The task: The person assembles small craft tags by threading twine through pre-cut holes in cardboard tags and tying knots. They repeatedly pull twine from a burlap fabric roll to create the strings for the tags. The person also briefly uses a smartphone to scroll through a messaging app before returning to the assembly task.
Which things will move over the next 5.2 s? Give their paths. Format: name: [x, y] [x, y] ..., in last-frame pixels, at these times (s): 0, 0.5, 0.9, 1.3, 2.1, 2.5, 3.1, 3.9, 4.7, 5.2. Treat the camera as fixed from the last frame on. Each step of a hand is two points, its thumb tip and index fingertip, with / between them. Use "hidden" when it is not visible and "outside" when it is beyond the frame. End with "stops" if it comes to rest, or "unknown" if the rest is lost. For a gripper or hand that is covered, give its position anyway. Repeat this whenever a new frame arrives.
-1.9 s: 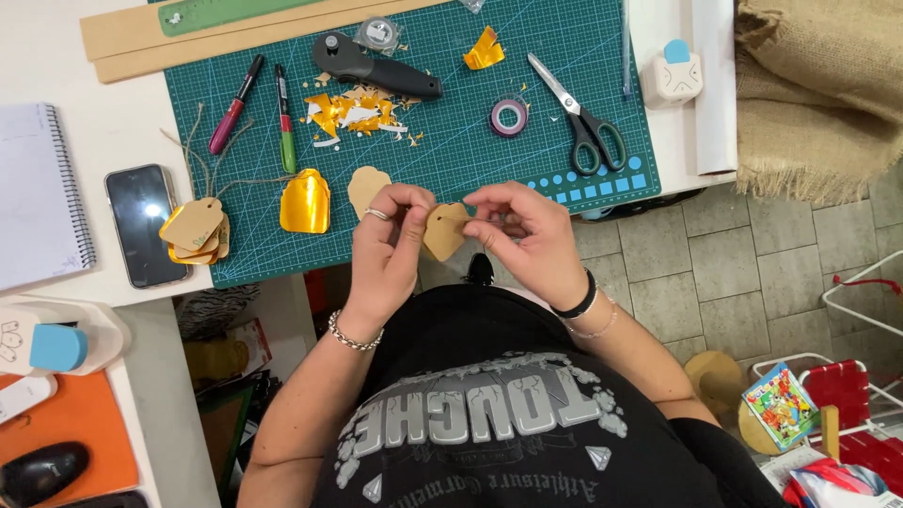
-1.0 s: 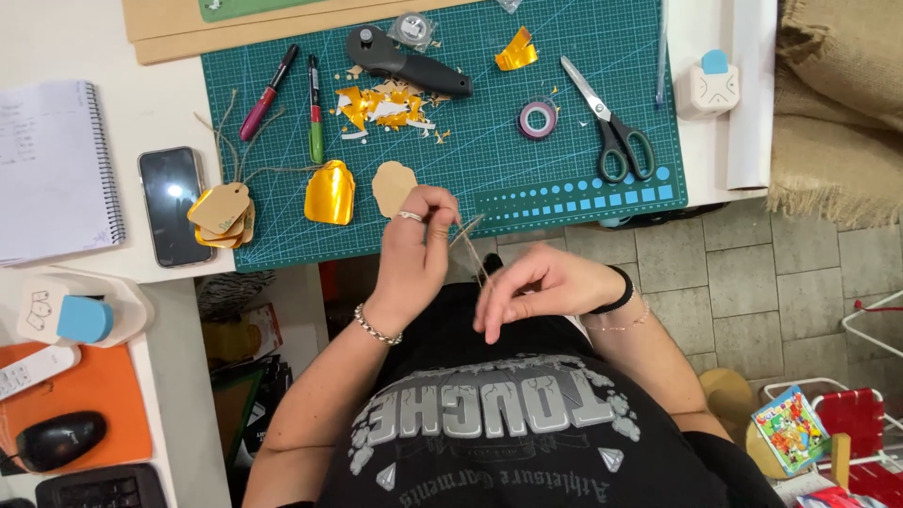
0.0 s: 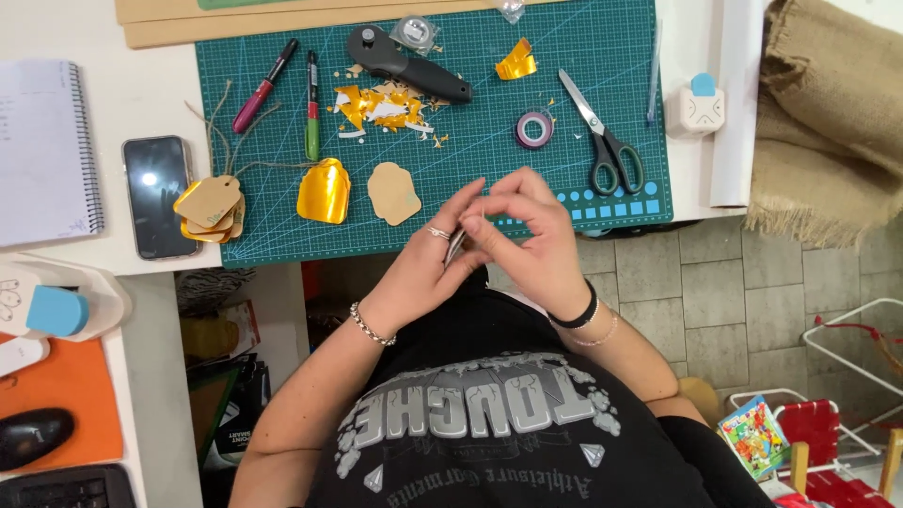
kraft cardboard tag: [456, 246] [458, 273] [383, 284] [281, 245] [233, 201] hidden hidden hidden hidden hidden
piece of twine: [462, 254] [452, 245] [393, 245] [341, 204] [268, 147] hidden hidden hidden hidden hidden
stack of tags with twine strings: [210, 207] [210, 207] [210, 207] [210, 207] [234, 208] [211, 209] [211, 205] [225, 197] [218, 202] [218, 202]
smartphone: [161, 198] [161, 198] [161, 198] [161, 198] [161, 198] [161, 198] [161, 198] [161, 198] [161, 176] [155, 183]
left hand: [488, 251]/[478, 179] [469, 275]/[500, 271] [408, 271]/[440, 275] [296, 249]/[305, 221] [209, 197]/[204, 189] [175, 219]/[166, 191] [208, 220]/[171, 173] [223, 213]/[200, 179] [183, 187]/[99, 156] [181, 216]/[91, 179]
right hand: [470, 217]/[465, 212] [450, 145]/[449, 152] [399, 160]/[404, 166] [295, 144]/[298, 148] [255, 231]/[261, 181] [234, 209]/[216, 169] [219, 205]/[187, 163] [233, 211]/[227, 152] [457, 214]/[453, 204] [449, 224]/[444, 220]

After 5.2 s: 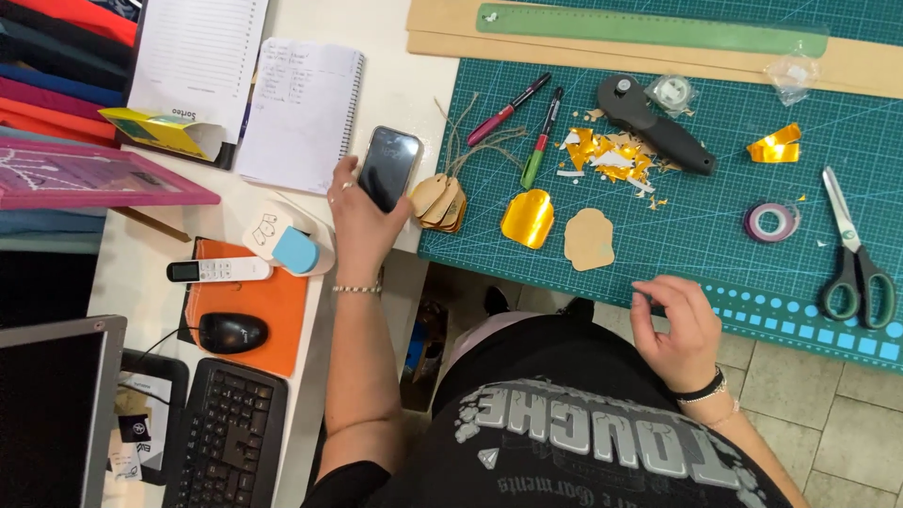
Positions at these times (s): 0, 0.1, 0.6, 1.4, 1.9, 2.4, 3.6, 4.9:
smartphone: [388, 169] [386, 177] [365, 171] [567, 255] [582, 270] [582, 269] [594, 284] [588, 275]
left hand: [403, 205]/[354, 158] [400, 220]/[345, 172] [394, 214]/[330, 220] [626, 339]/[537, 263] [633, 359]/[544, 267] [635, 361]/[547, 265] [633, 368]/[558, 277] [627, 365]/[554, 266]
right hand: [640, 291]/[638, 286] [635, 291]/[633, 286] [568, 302]/[565, 290] [603, 292]/[603, 231] [627, 312]/[623, 245] [608, 341]/[628, 258] [617, 357]/[696, 290] [633, 368]/[630, 336]

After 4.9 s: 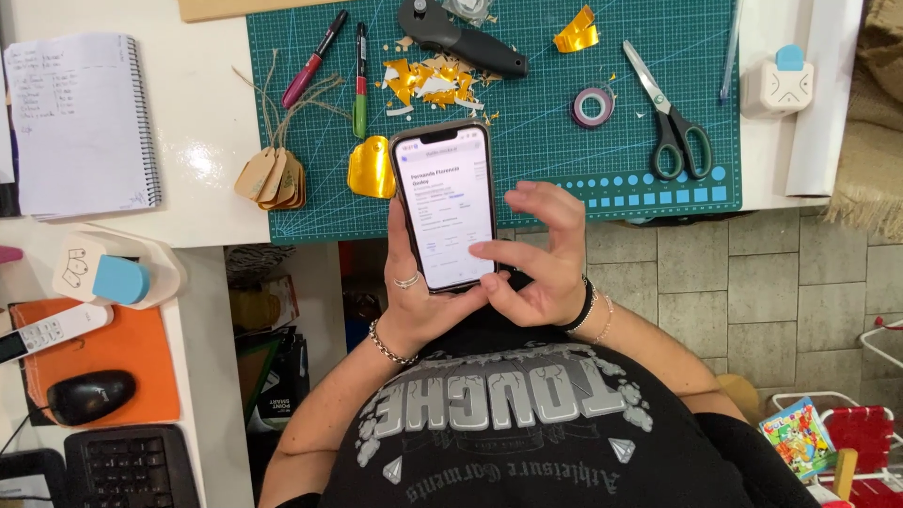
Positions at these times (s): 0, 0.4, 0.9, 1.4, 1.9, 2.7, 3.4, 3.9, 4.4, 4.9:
smartphone: [446, 207] [451, 215] [456, 219] [452, 218] [458, 219] [462, 219] [447, 210] stops
left hand: [496, 280]/[389, 204] [506, 287]/[396, 209] [509, 292]/[400, 211] [504, 293]/[397, 211] [508, 290]/[405, 212] [502, 286]/[413, 214] [501, 278]/[389, 205] stops
right hand: [483, 278]/[475, 249] [493, 273]/[478, 228] [494, 274]/[479, 231] [499, 298]/[494, 286] [467, 277]/[491, 191] [477, 265]/[498, 178] [491, 268]/[523, 192] [491, 286]/[504, 218] [485, 290]/[491, 227] [490, 294]/[484, 247]

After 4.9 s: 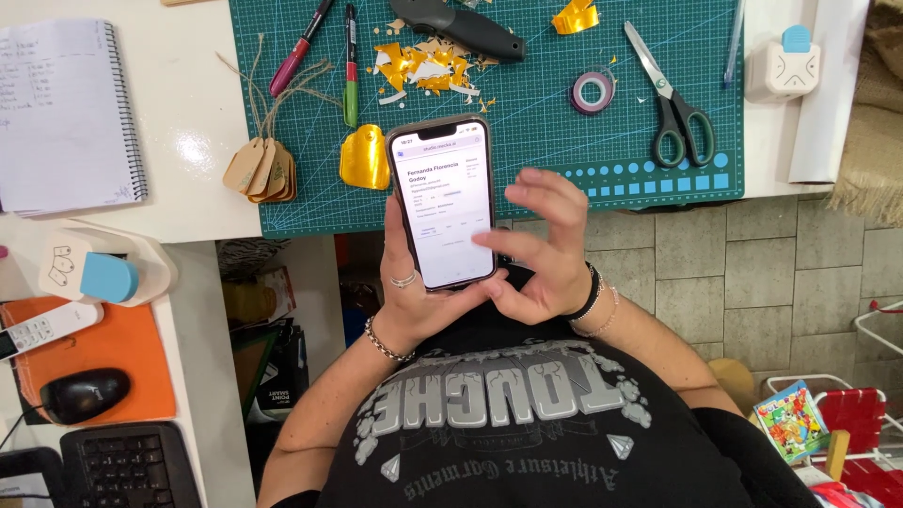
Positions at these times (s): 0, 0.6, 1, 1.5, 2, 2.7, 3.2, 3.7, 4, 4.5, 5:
smartphone: [443, 205] [442, 203] [441, 203] [444, 206] [445, 207] [322, 192] [204, 190] [190, 173] [191, 160] stops
kraft cardboard tag: hidden hidden hidden hidden hidden [434, 156] [434, 156] [438, 158] [440, 155] [479, 168] [500, 163]
gold foil tag: [365, 158] [365, 158] [365, 158] [365, 158] [365, 158] [365, 158] [365, 158] [365, 158] [365, 158] [373, 156] [481, 139]
left hand: [500, 279]/[384, 200] [496, 277]/[380, 199] [496, 278]/[382, 201] [499, 281]/[386, 202] [500, 278]/[385, 200] [408, 252]/[261, 195] [264, 234]/[146, 180] [235, 231]/[137, 170] [251, 213]/[181, 163] [360, 160]/[345, 166] [460, 165]/[454, 173]
right hand: [488, 286]/[481, 238] [502, 290]/[478, 268] [501, 287]/[477, 265] [500, 271]/[473, 240] [506, 248]/[507, 180] [465, 232]/[454, 164] [450, 181]/[444, 147] [420, 190]/[424, 121] [421, 190]/[442, 120] [456, 207]/[489, 141] [467, 208]/[511, 137]

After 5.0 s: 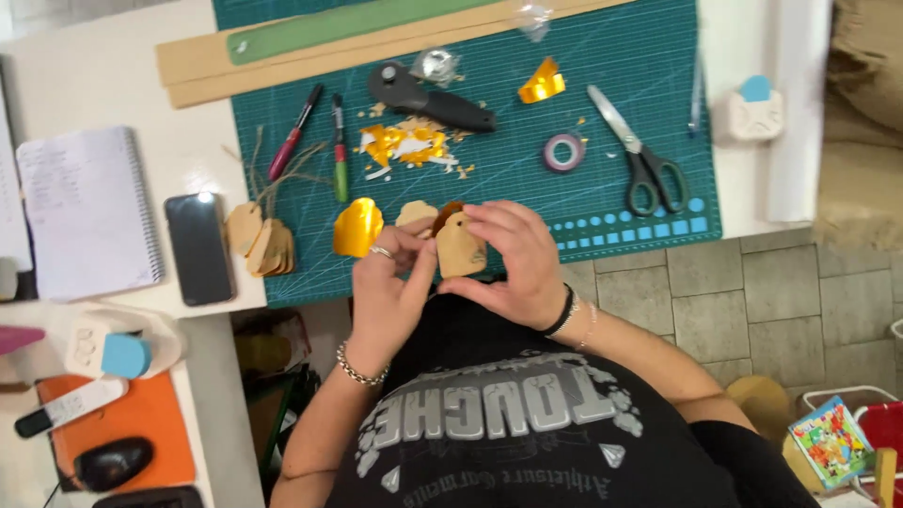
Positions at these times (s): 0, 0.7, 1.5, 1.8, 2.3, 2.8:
kraft cardboard tag: [460, 246] [486, 241] [496, 206] [551, 203] stops
gold foil tag: [446, 219] [462, 241] [479, 215] [487, 215] [487, 215] hidden
left hand: [428, 244]/[424, 250] [465, 247]/[461, 238] [454, 249]/[451, 240] [498, 241]/[500, 233] [792, 253]/[828, 217] [826, 209]/[858, 177]
right hand: [439, 281]/[468, 220] [484, 252]/[498, 214] [504, 200]/[513, 187] [544, 197]/[551, 191] [895, 262]/[895, 260] [854, 228]/[862, 205]

